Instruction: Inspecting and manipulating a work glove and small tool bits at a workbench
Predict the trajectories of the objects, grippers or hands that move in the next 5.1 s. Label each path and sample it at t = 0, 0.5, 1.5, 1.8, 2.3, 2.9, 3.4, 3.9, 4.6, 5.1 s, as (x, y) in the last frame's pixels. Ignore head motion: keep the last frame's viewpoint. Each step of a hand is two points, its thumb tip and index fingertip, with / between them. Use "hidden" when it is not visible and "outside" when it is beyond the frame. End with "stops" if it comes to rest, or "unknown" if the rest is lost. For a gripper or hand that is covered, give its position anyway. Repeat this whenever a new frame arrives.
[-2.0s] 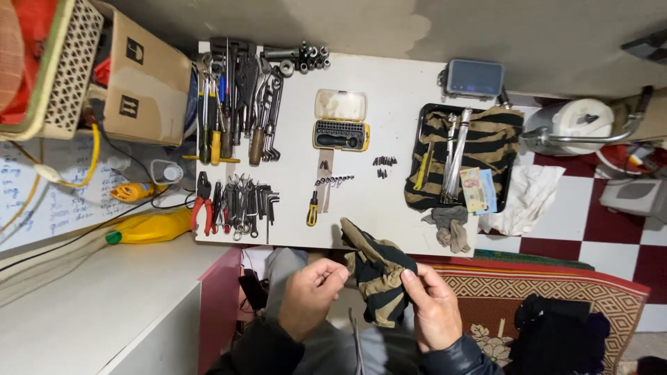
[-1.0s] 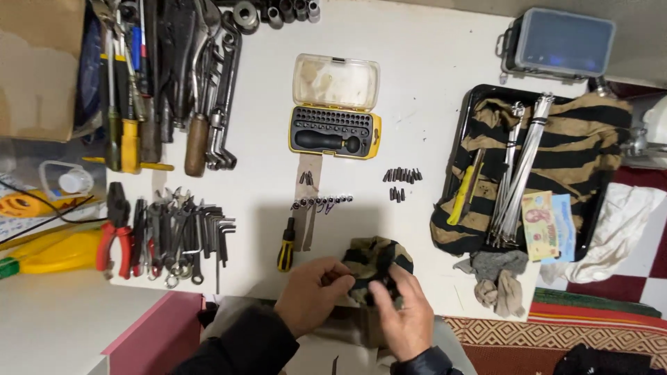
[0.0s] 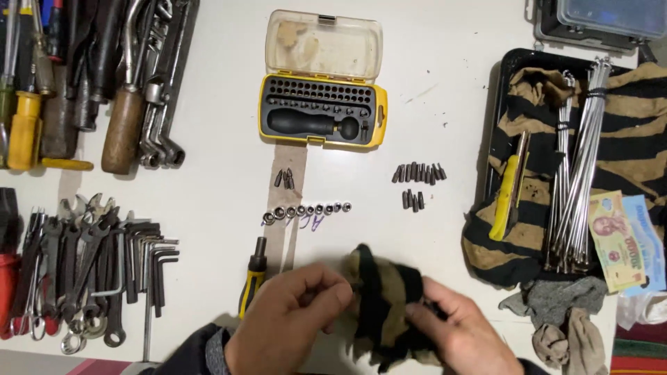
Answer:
black and tan striped rag: (386, 307) (406, 310) outside (399, 366) (399, 360) outside outside (405, 367) (406, 371) (416, 373)
left hand: (349, 290)/(345, 306) (361, 324)/(365, 337) (386, 339)/(393, 333) (376, 361)/(381, 358) (378, 362)/(380, 361) (379, 339)/(385, 336) (380, 340)/(384, 348) (397, 359)/(403, 359) (402, 338)/(406, 336) (395, 317)/(394, 323)
right hand: (404, 308)/(386, 285) (435, 323)/(443, 283) (435, 368)/(428, 351) (399, 354)/(396, 326) (407, 350)/(400, 340) (404, 373)/(403, 345) outside/(409, 354) (418, 347)/(413, 341) (414, 362)/(416, 354) (445, 368)/(453, 326)

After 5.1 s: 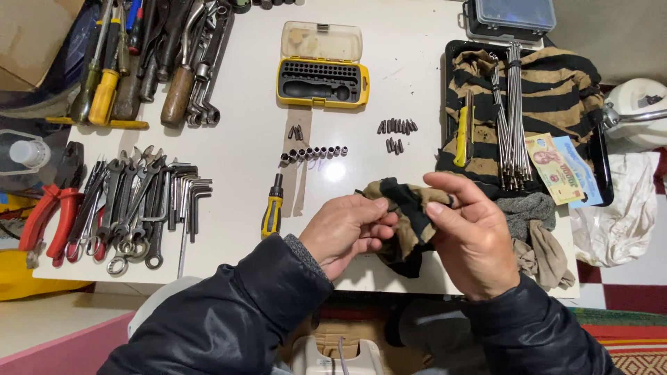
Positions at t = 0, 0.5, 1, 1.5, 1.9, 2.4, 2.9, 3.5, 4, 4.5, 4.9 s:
left hand: (387, 202)/(387, 214) (388, 219)/(390, 210) (394, 220)/(397, 214) (394, 213)/(401, 210) (392, 213)/(400, 214) (394, 216)/(400, 211) (397, 216)/(404, 212) (393, 208)/(405, 210) stops
right hand: (423, 207)/(426, 180) (400, 217)/(399, 202) (404, 212)/(403, 206) (413, 204)/(411, 196) (409, 209)/(405, 201) (416, 207)/(414, 199) (419, 208)/(417, 198) (423, 207)/(420, 195) (417, 214)/(414, 201) (415, 214)/(410, 203) (425, 205)/(421, 191)

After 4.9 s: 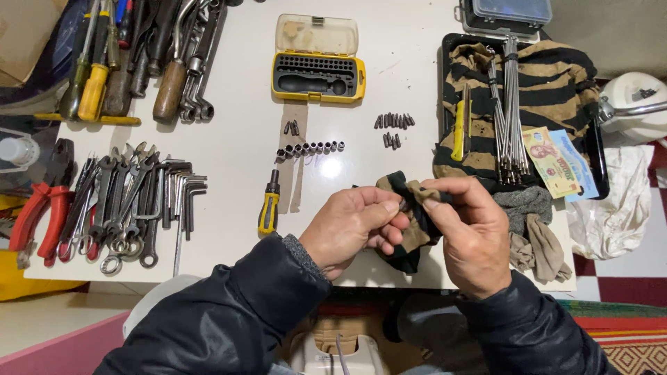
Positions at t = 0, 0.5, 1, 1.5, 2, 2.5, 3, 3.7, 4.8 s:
right hand: (427, 200)/(423, 187) (424, 204)/(421, 189) (421, 205)/(418, 192) (415, 209)/(413, 196) (424, 201)/(423, 189) (416, 209)/(414, 196) (424, 205)/(422, 190) (411, 210)/(410, 199) (427, 201)/(425, 188)

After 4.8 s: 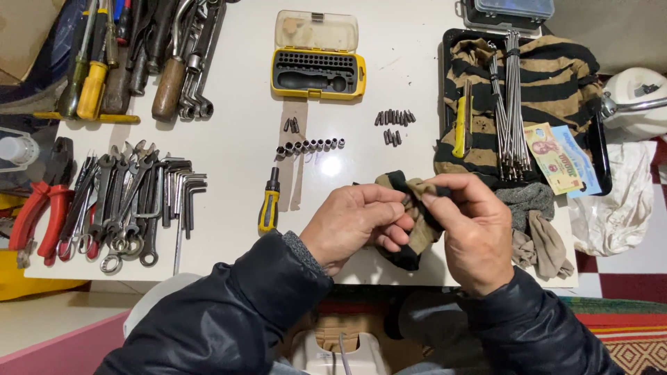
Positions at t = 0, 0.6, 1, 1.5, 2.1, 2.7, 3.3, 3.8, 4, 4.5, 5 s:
black and tan striped rag: (414, 219) (405, 215) (413, 217) (412, 216) (410, 219) (402, 221) (407, 224) (411, 222) (401, 224) (414, 218) (409, 221)
small dark screwdriver bit: (405, 201) hidden hidden hidden hidden hidden hidden (403, 201) (400, 198) (395, 189) hidden
left hand: (399, 208)/(407, 204) (402, 214)/(411, 210) (402, 212)/(410, 207) (400, 212)/(409, 219) (401, 211)/(406, 215) (395, 212)/(403, 220) (402, 219)/(403, 230) (399, 208)/(400, 201) (397, 201)/(396, 196) (386, 190)/(395, 184) (404, 206)/(399, 205)
right hand: (427, 196)/(425, 183) (416, 206)/(414, 194) (427, 200)/(427, 186) (424, 202)/(423, 192) (421, 204)/(424, 181) (414, 220)/(411, 206) (416, 228)/(417, 223) (430, 203)/(431, 189) (410, 218)/(409, 203) (442, 195)/(444, 182) (415, 214)/(420, 200)

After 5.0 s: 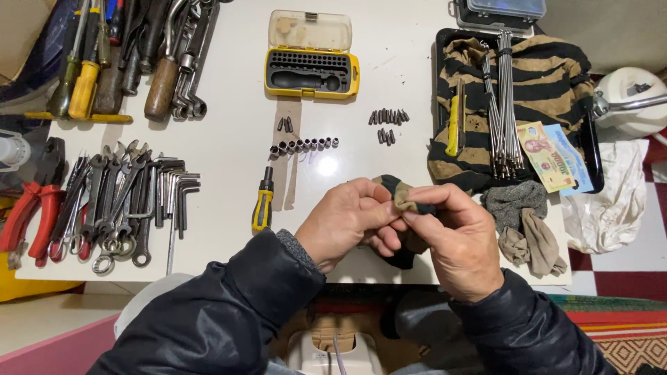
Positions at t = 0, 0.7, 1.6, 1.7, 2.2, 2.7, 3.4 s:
black and tan striped rag: (402, 219) (404, 215) (414, 213) (402, 216) (397, 222) (392, 214) (391, 215)
left hand: (398, 204)/(393, 203) (396, 207)/(398, 223) (396, 209)/(397, 223) (396, 209)/(398, 223) (396, 215)/(393, 225) (393, 215)/(396, 230) (392, 215)/(394, 232)
right hand: (408, 212)/(413, 198) (419, 206)/(419, 193) (438, 195)/(439, 178) (421, 209)/(415, 189) (415, 214)/(399, 209) (410, 220)/(401, 215) (413, 225)/(404, 222)

